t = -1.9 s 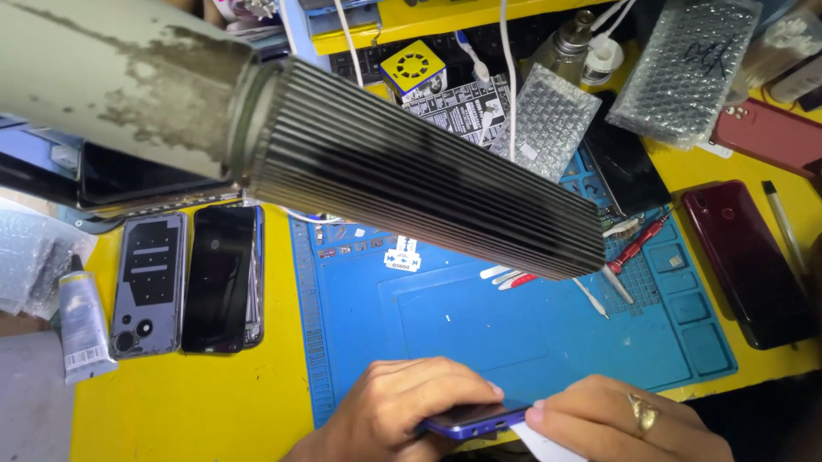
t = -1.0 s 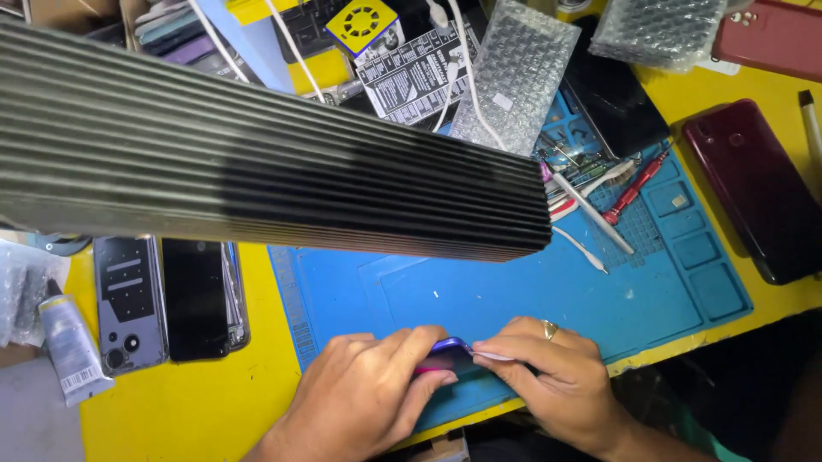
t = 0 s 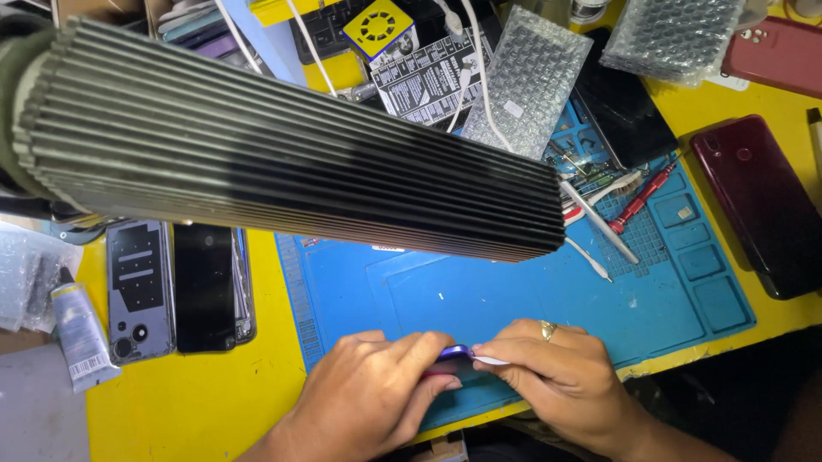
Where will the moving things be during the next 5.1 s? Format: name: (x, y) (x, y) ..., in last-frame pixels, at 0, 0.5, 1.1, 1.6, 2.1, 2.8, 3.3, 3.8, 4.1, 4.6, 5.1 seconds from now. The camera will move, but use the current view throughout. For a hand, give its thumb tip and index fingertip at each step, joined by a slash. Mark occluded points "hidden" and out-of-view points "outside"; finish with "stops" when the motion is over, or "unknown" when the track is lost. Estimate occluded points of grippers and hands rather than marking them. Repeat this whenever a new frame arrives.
blue-purple smartphone: (451, 361) (451, 358) (482, 450) outside outside outside outside outside outside (423, 452) (414, 387)
white plastic pry card: (492, 361) (509, 365) (556, 434) outside outside outside outside outside outside (553, 425) (513, 378)
left hand: (452, 379)/(439, 355) (453, 381)/(436, 362) (469, 415)/(492, 430) (483, 452)/outside (491, 459)/outside (498, 459)/outside (504, 454)/outside (510, 458)/outside outside outside/(405, 426) (401, 402)/(397, 384)
right hand: (484, 360)/(476, 353) (494, 365)/(490, 353) (521, 438)/(506, 419) outside/(519, 449) outside outside outside outside outside (509, 429)/(504, 417) (498, 386)/(498, 366)

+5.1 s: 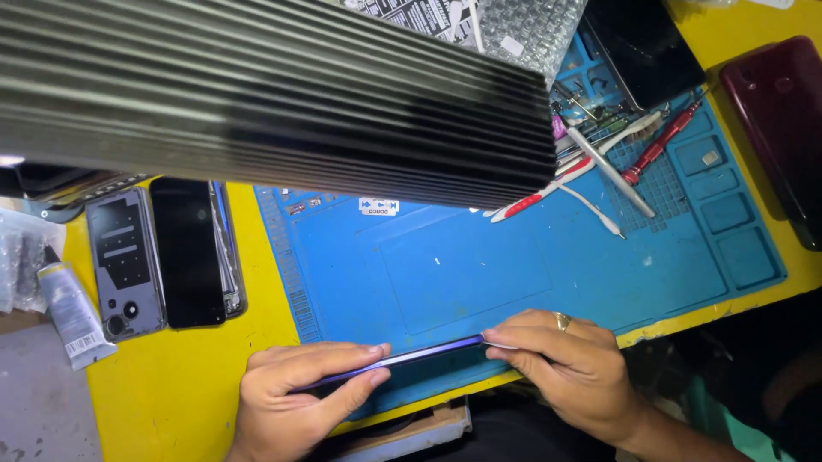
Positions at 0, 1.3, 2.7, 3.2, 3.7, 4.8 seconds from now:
white plastic pry card: (506, 346) (489, 350) (518, 348) (499, 360) (492, 358) (475, 357)
left hand: (386, 374)/(380, 356) (397, 373)/(387, 357) (389, 381)/(385, 363) (383, 358)/(385, 344) (385, 353)/(389, 341) (351, 386)/(376, 346)
right hand: (490, 355)/(489, 335) (498, 346)/(481, 332) (501, 361)/(489, 341) (524, 356)/(479, 340) (511, 340)/(470, 332) (764, 263)/(757, 245)

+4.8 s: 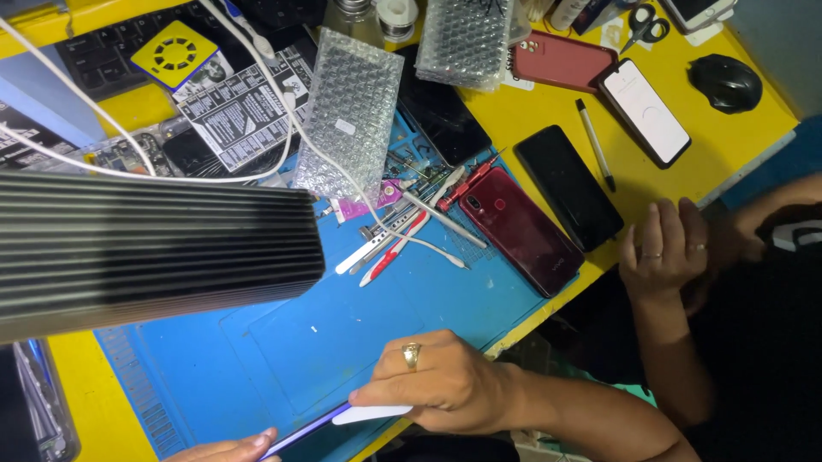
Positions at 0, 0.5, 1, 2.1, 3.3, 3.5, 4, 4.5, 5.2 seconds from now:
blue-purple smartphone: (298, 434) hidden hidden (262, 457) (258, 365) (221, 403) (224, 410) (243, 395) (242, 402)
white plastic pry card: (372, 413) (365, 413) (367, 412) outside (200, 439) outside outside outside outside
right hand: (563, 270)/(554, 257) (378, 387)/(343, 390) (361, 412)/(355, 402) (341, 424)/(317, 417) (296, 344)/(285, 332) (261, 383)/(243, 369) (303, 390)/(286, 374) (323, 393)/(297, 374) (361, 373)/(304, 372)

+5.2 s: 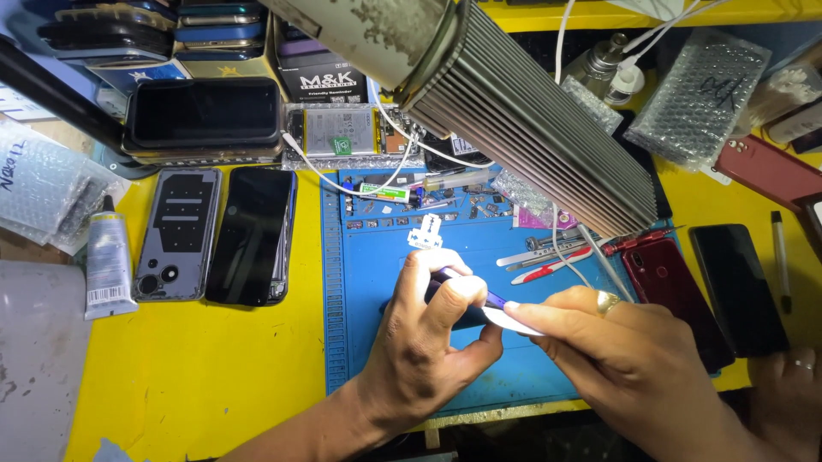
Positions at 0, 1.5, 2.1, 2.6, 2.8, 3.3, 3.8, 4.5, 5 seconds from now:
blue-purple smartphone: (465, 305) (442, 301) (433, 303) (416, 335) (424, 335) (415, 326) (428, 317) (450, 306) (452, 303)
white plastic pry card: (514, 322) (490, 321) (476, 330) (513, 261) (505, 243) (484, 279) stops
double-edge razor blade: (425, 240) (425, 240) (425, 240) (425, 240) (425, 240) (430, 232) (448, 265) (487, 336) (486, 332)
left hand: (488, 311)/(481, 293) (460, 319)/(432, 286) (455, 327)/(426, 298) (471, 350)/(408, 339) (467, 353)/(423, 349) (456, 361)/(426, 366) (466, 356)/(443, 353) (479, 345)/(467, 341) (480, 340)/(469, 336)
right hand: (542, 332)/(512, 307) (482, 328)/(486, 325) (474, 335)/(475, 332) (530, 259)/(517, 248) (510, 231)/(518, 221) (435, 241)/(428, 217) (488, 310)/(488, 305) (491, 345)/(492, 332) (494, 341)/(489, 326)

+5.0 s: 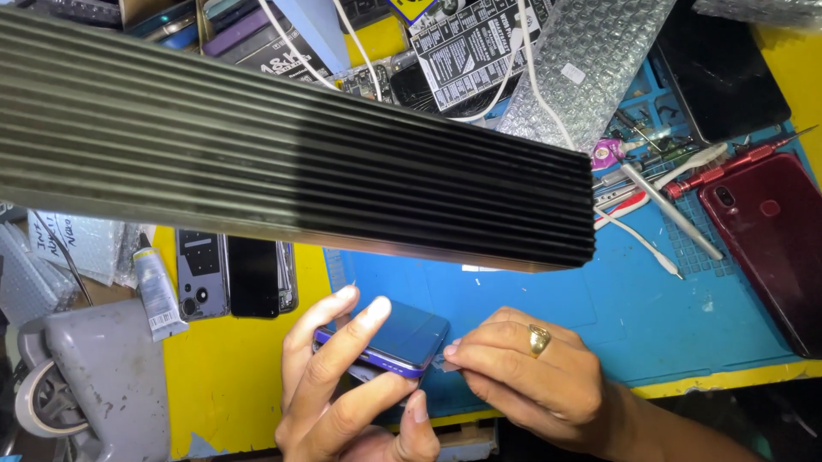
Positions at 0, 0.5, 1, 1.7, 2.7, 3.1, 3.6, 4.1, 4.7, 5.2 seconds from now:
double-edge razor blade: (446, 362) (440, 362) (442, 353) (443, 354) (448, 348) (448, 348) (448, 345) stops
left hand: (420, 387)/(416, 376) (419, 387)/(417, 372) (427, 375)/(414, 369) (434, 359)/(412, 367) (431, 359)/(414, 365) (430, 365)/(413, 366) (431, 365)/(414, 365) (433, 371)/(414, 371) (432, 374)/(417, 371) (427, 374)/(416, 368)
right hand: (460, 369)/(453, 352) (456, 373)/(447, 353) (455, 362)/(449, 346) (454, 365)/(448, 346) (457, 354)/(451, 339) (460, 352)/(453, 338) stops

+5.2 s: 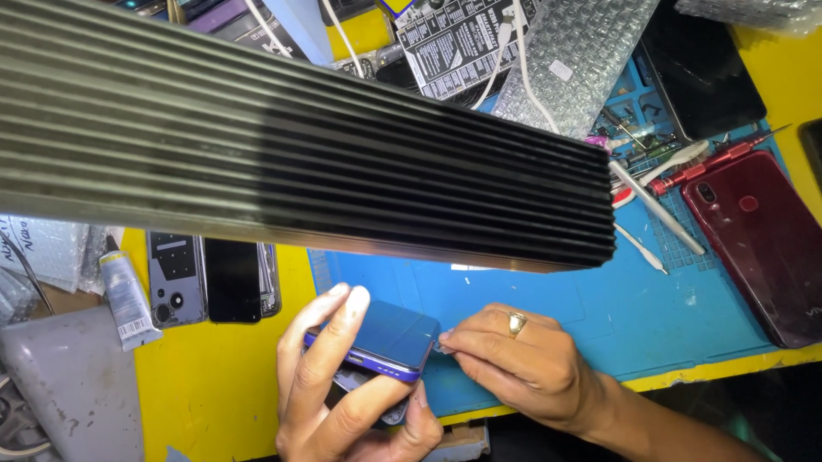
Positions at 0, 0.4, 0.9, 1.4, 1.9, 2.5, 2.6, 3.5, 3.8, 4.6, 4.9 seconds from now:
double-edge razor blade: (442, 345) (446, 340) (447, 340) (446, 334) (447, 330) (444, 330) (445, 329) (449, 327) (443, 330) stops
left hand: (424, 381)/(412, 374) (433, 356)/(401, 369) (427, 360)/(404, 369) (423, 359)/(404, 370) (423, 359)/(405, 370) (425, 360)/(408, 365) (424, 360)/(406, 368) (425, 364)/(407, 367) (422, 366)/(407, 366) (419, 372)/(406, 370) (422, 377)/(410, 367)
right hand: (454, 349)/(446, 335) (453, 348)/(447, 331) (459, 343)/(449, 331) (459, 337)/(447, 326) stops

